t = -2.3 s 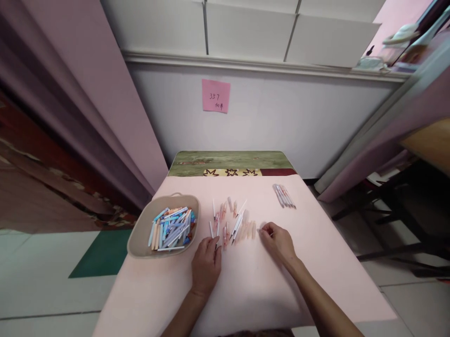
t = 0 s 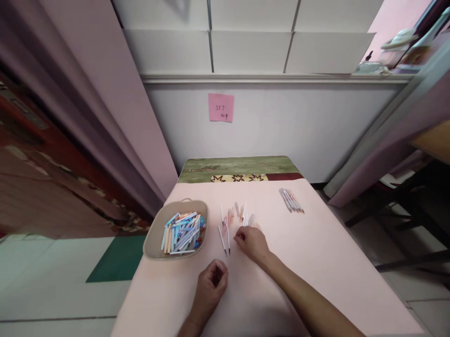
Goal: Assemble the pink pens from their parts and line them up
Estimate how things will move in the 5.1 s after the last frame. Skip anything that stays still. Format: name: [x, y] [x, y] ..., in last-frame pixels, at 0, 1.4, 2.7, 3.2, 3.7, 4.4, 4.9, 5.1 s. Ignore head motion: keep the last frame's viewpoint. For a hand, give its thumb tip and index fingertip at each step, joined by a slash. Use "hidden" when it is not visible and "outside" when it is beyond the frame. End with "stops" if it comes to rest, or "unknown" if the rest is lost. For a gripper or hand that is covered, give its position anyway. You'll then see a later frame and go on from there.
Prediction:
white pen refill: [229, 238] [240, 243] [229, 254] [222, 244] [219, 235] [227, 236] [232, 238] hidden
translucent pen front barrel: hidden hidden hidden hidden [252, 223] [253, 238] [244, 241] [244, 240]
clear pink pen rear tube: hidden [211, 237] [217, 251] [209, 243] [203, 235] [208, 233] [213, 232] [212, 231]
left hand: [227, 274]/[226, 278] [221, 239]/[222, 238] [223, 252]/[223, 251] [216, 242]/[217, 242] [212, 234]/[212, 233] [221, 232]/[220, 232] [229, 233]/[228, 235] [229, 232]/[228, 234]
right hand: [239, 237]/[239, 239] [252, 250]/[251, 250] [251, 224]/[251, 221] [253, 228]/[252, 229] [254, 222]/[252, 216] [258, 240]/[259, 236] [250, 249]/[252, 242] [252, 245]/[251, 245]

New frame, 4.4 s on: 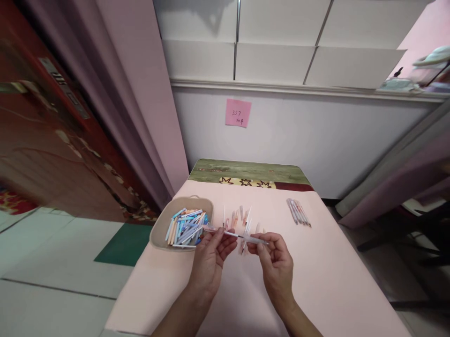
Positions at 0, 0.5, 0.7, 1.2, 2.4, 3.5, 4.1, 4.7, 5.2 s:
translucent pen front barrel: [256, 241] [246, 242] [246, 241] [244, 243] [244, 247] [249, 255] [250, 250] [243, 268] [241, 265]
clear pink pen rear tube: [212, 228] [217, 228] [216, 228] [219, 229] [224, 231] [235, 233] [246, 222] [235, 242] [225, 253]
left hand: [225, 230]/[224, 229] [232, 231]/[231, 234] [232, 231]/[231, 233] [233, 233]/[233, 236] [237, 236]/[237, 239] [246, 239]/[245, 245] [240, 229]/[247, 238] [241, 249]/[242, 250] [235, 257]/[234, 255]
right hand: [260, 244]/[261, 240] [251, 251]/[253, 245] [253, 248]/[253, 248] [253, 248]/[251, 254] [250, 254]/[249, 255] [254, 256]/[252, 265] [252, 257]/[251, 260] [249, 262]/[239, 277] [244, 265]/[243, 278]

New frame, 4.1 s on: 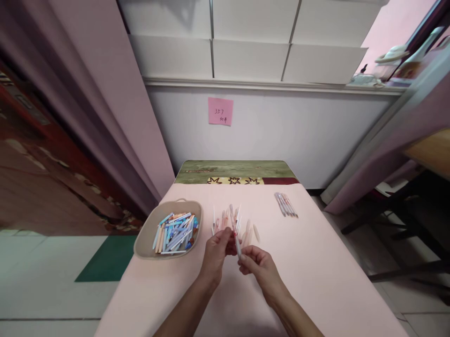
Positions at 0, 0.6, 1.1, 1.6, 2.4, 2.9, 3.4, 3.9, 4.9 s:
white pen refill: hidden hidden hidden hidden hidden hidden hidden [238, 258] [269, 247]
translucent pen front barrel: [238, 249] [233, 267] [232, 265] [238, 259] [237, 250] [243, 255] [241, 257] [243, 266] [272, 259]
clear pink pen rear tube: [233, 221] [224, 243] [214, 255] [220, 249] [220, 241] [225, 240] [230, 237] [218, 225] hidden
left hand: [228, 229]/[235, 237] [230, 249]/[232, 249] [225, 258]/[224, 256] [229, 250]/[229, 251] [229, 241]/[228, 242] [236, 238]/[233, 246] [236, 238]/[235, 237] [225, 224]/[221, 232] [232, 207]/[230, 206]
right hand: [240, 256]/[240, 258] [237, 261]/[230, 277] [234, 264]/[234, 277] [244, 250]/[242, 271] [244, 250]/[243, 258] [248, 248]/[241, 255] [246, 253]/[238, 264] [245, 268]/[247, 273] [272, 254]/[268, 261]

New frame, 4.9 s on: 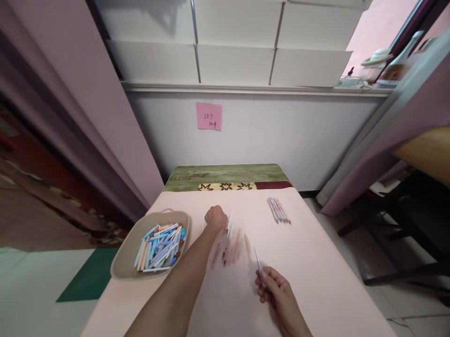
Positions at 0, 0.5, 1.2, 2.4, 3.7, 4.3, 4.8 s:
white pen refill: [258, 262] [256, 260] [233, 264] hidden hidden hidden hidden
translucent pen front barrel: [262, 277] [259, 274] [245, 272] [240, 269] [233, 269] [234, 271] [234, 275]
clear pink pen rear tube: hidden hidden [220, 246] [217, 254] [217, 252] [220, 253] [223, 256]
left hand: [223, 216]/[221, 215] [226, 213]/[224, 215] [214, 241]/[214, 245] [218, 253]/[215, 257] [221, 255]/[219, 256] [227, 257]/[223, 258] [229, 257]/[227, 260]
right hand: [261, 271]/[258, 279] [261, 271]/[256, 277] [240, 279]/[240, 282] [238, 277]/[242, 275] [240, 279]/[238, 286] [239, 281]/[239, 291] [238, 287]/[240, 292]

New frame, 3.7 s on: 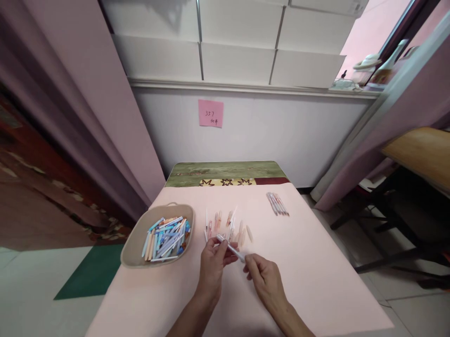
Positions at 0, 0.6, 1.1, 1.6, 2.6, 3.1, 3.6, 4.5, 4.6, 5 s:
translucent pen front barrel: [238, 254] [239, 256] [239, 260] [271, 211] stops
clear pink pen rear tube: [221, 240] [225, 241] [227, 244] [264, 202] [265, 198] stops
left hand: [228, 239]/[226, 242] [234, 241]/[230, 243] [236, 241]/[233, 245] [228, 279]/[229, 273] [230, 274]/[230, 270] unknown
right hand: [246, 260]/[244, 267] [245, 262]/[245, 271] [244, 268]/[246, 272] [274, 215]/[275, 217] [275, 211]/[281, 213] [289, 208]/[286, 209] [284, 210]/[284, 211] [285, 212]/[284, 212] [285, 211]/[285, 211] [295, 210]/[294, 210]

